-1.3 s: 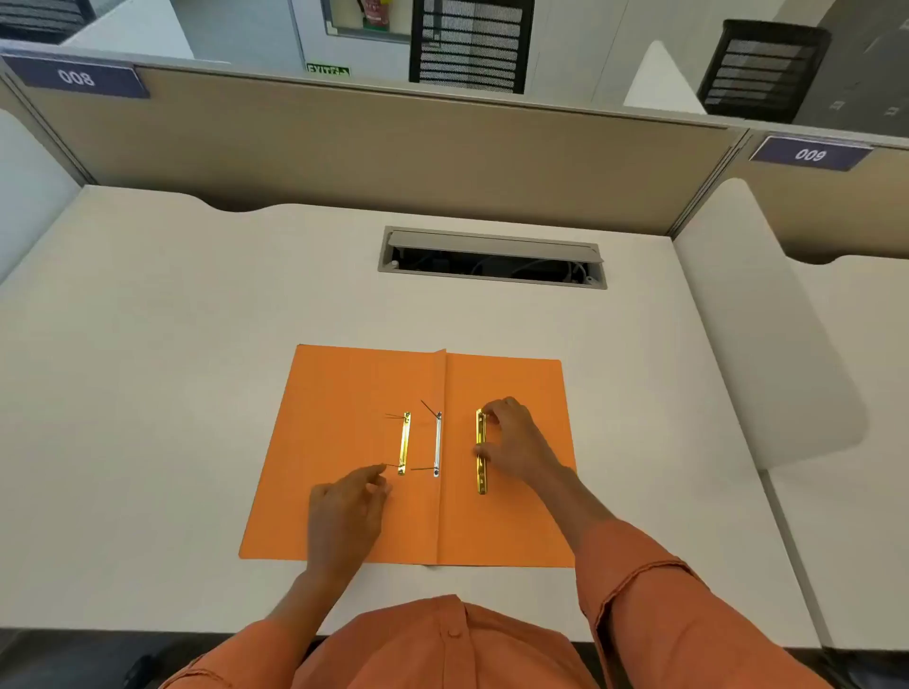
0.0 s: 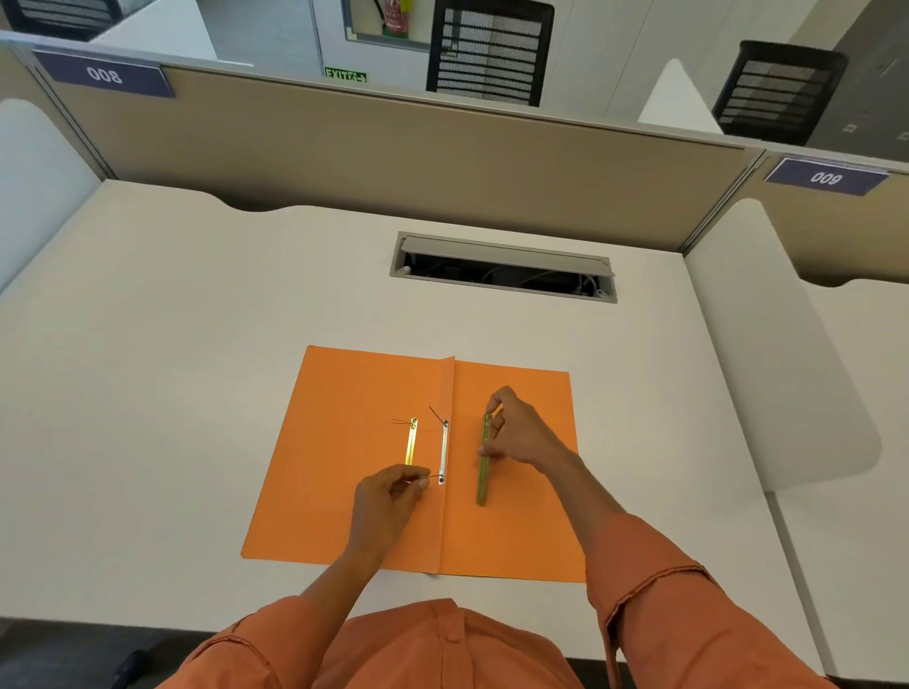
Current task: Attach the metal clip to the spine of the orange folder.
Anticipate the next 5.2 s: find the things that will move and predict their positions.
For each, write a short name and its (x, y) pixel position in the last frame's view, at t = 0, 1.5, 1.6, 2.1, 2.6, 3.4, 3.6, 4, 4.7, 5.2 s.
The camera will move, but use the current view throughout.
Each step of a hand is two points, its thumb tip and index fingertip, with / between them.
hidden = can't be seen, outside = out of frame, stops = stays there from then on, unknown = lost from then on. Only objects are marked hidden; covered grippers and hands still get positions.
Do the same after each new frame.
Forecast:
gold metal clip bar: (484, 459) (444, 448) stops
left hand: (421, 485)/(427, 477) (432, 479)/(441, 470) (432, 479)/(439, 470) (424, 476)/(430, 467) (431, 420)/(436, 408) (431, 428)/(442, 419) (430, 425)/(441, 418) (429, 424)/(438, 415) (431, 427)/(442, 419) (421, 448)/(428, 437)
right hand: (484, 457)/(492, 416) (443, 442)/(453, 406) (443, 442)/(453, 406) (439, 441)/(450, 408) (439, 438)/(448, 406) (438, 434)/(449, 403) (438, 433)/(449, 402) (439, 432)/(450, 401) (439, 434)/(450, 404) (440, 440)/(451, 410)

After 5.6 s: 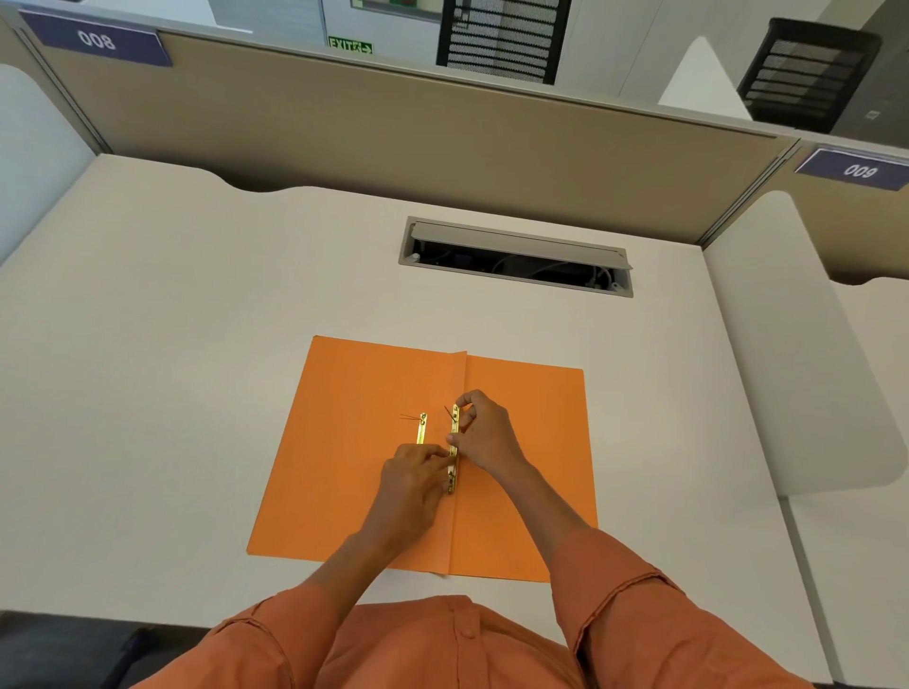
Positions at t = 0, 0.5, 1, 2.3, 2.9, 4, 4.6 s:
left hand: (441, 486)/(452, 464) (450, 493)/(460, 461) (454, 496)/(460, 462) stops
right hand: (447, 442)/(456, 411) (451, 426)/(452, 411) (474, 418)/(473, 420) (471, 409)/(458, 409) (467, 412)/(464, 415) (468, 409)/(460, 406) (462, 415)/(464, 411)

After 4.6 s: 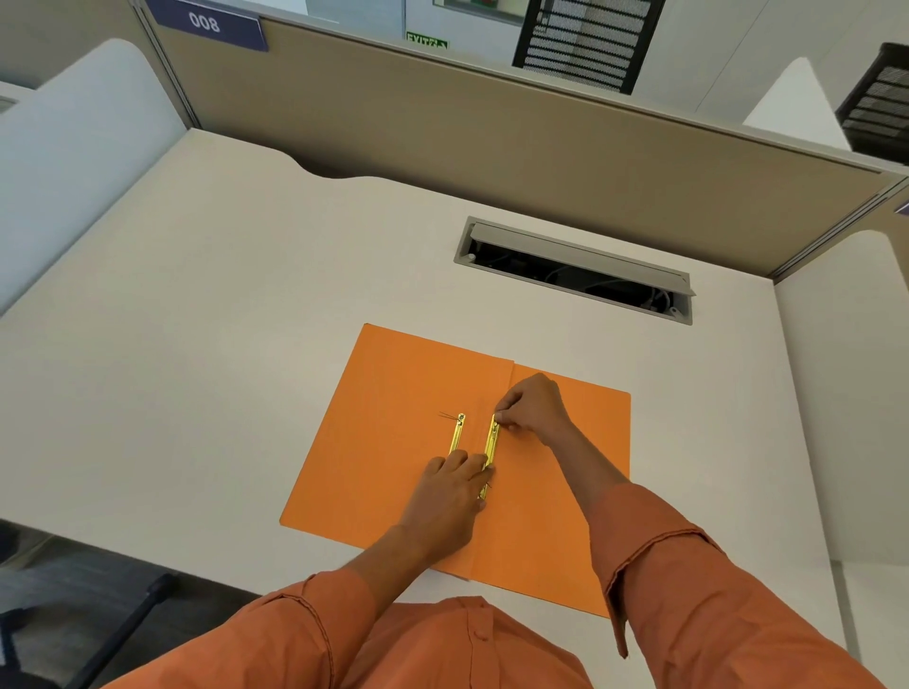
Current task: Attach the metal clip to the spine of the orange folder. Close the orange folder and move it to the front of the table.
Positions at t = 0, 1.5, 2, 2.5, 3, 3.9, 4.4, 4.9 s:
left hand: (483, 509)/(490, 472) (446, 477)/(489, 470) (441, 477)/(492, 470) (443, 477)/(489, 473) (443, 477)/(490, 472) (444, 482)/(489, 467) (440, 483)/(480, 455) (338, 488)/(302, 455)
right hand: (501, 422)/(503, 418) (494, 495)/(488, 488) (487, 497)/(479, 498) (482, 500)/(474, 518) (476, 498)/(470, 506) (472, 524)/(473, 515) (470, 548)/(472, 524) (481, 552)/(477, 519)

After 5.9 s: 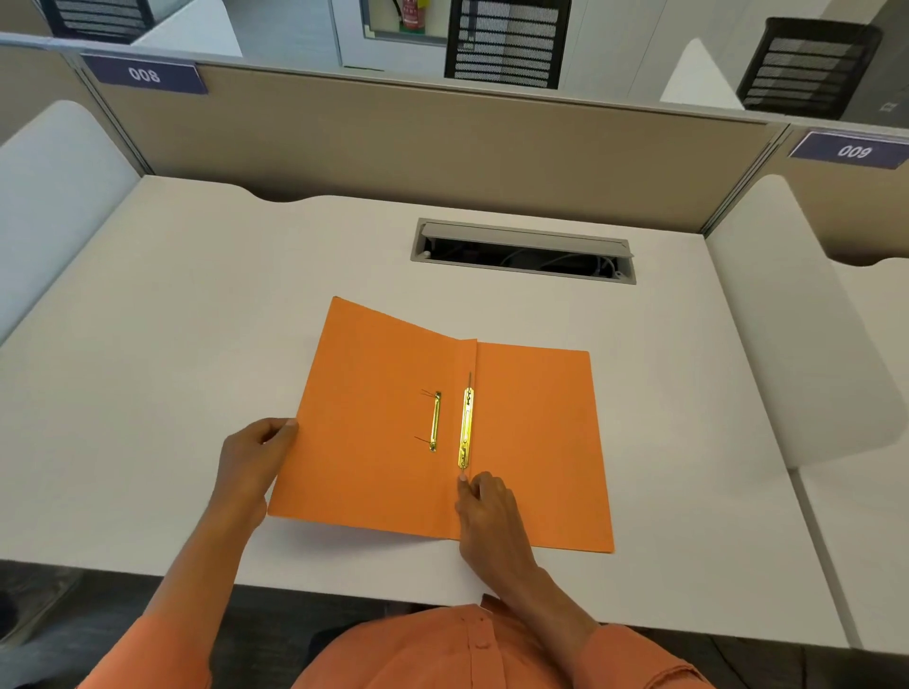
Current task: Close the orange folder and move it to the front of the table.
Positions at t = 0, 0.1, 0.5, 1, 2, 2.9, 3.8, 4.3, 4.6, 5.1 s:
orange folder: (450, 433) (452, 431) (473, 429) (519, 435) (533, 441) (529, 443) (530, 441) (506, 391) (446, 332) (355, 254)
left hand: (288, 422)/(300, 424) (297, 411)/(308, 414) (371, 391)/(384, 393) (473, 397)/(475, 398) (451, 479)/(440, 476) (466, 479)/(464, 475) (463, 489)/(459, 468) (431, 439)/(428, 417) (365, 388)/(366, 369) (276, 295)/(278, 286)
right hand: (469, 513)/(463, 488) (466, 513)/(463, 488) (475, 506)/(469, 485) (543, 479)/(545, 461) (640, 476)/(597, 483) (599, 512)/(611, 483) (602, 501)/(613, 479) (577, 453)/(592, 425) (516, 395)/(524, 355) (405, 316)/(406, 285)

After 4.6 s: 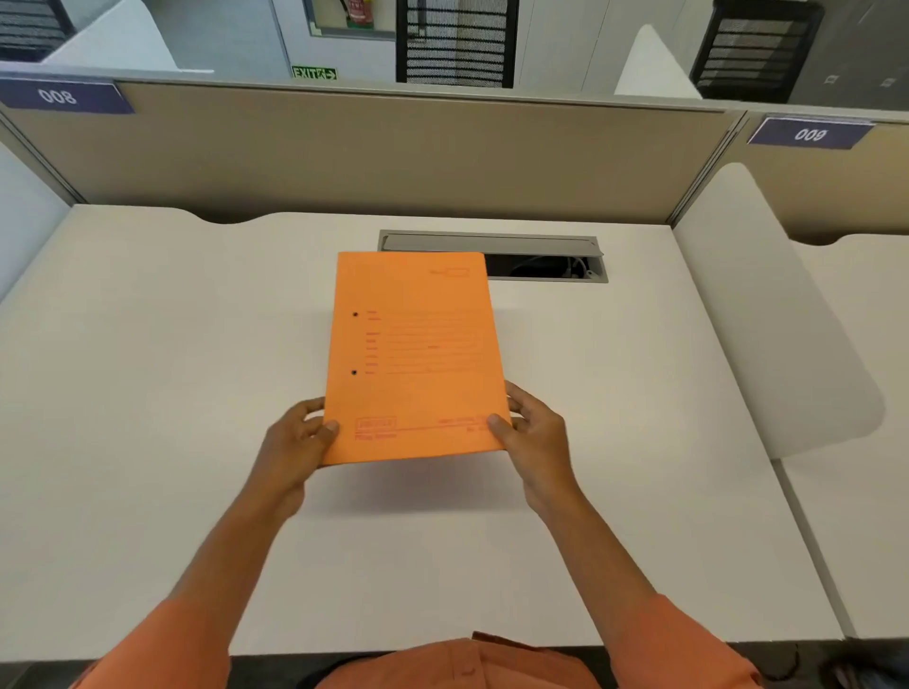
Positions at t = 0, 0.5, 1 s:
orange folder: (415, 357) (309, 279) (292, 266)
left hand: (333, 426)/(332, 405) (228, 332)/(230, 321) (220, 307)/(224, 301)
right hand: (493, 421)/(497, 378) (369, 344)/(368, 310) (345, 322)/(338, 305)

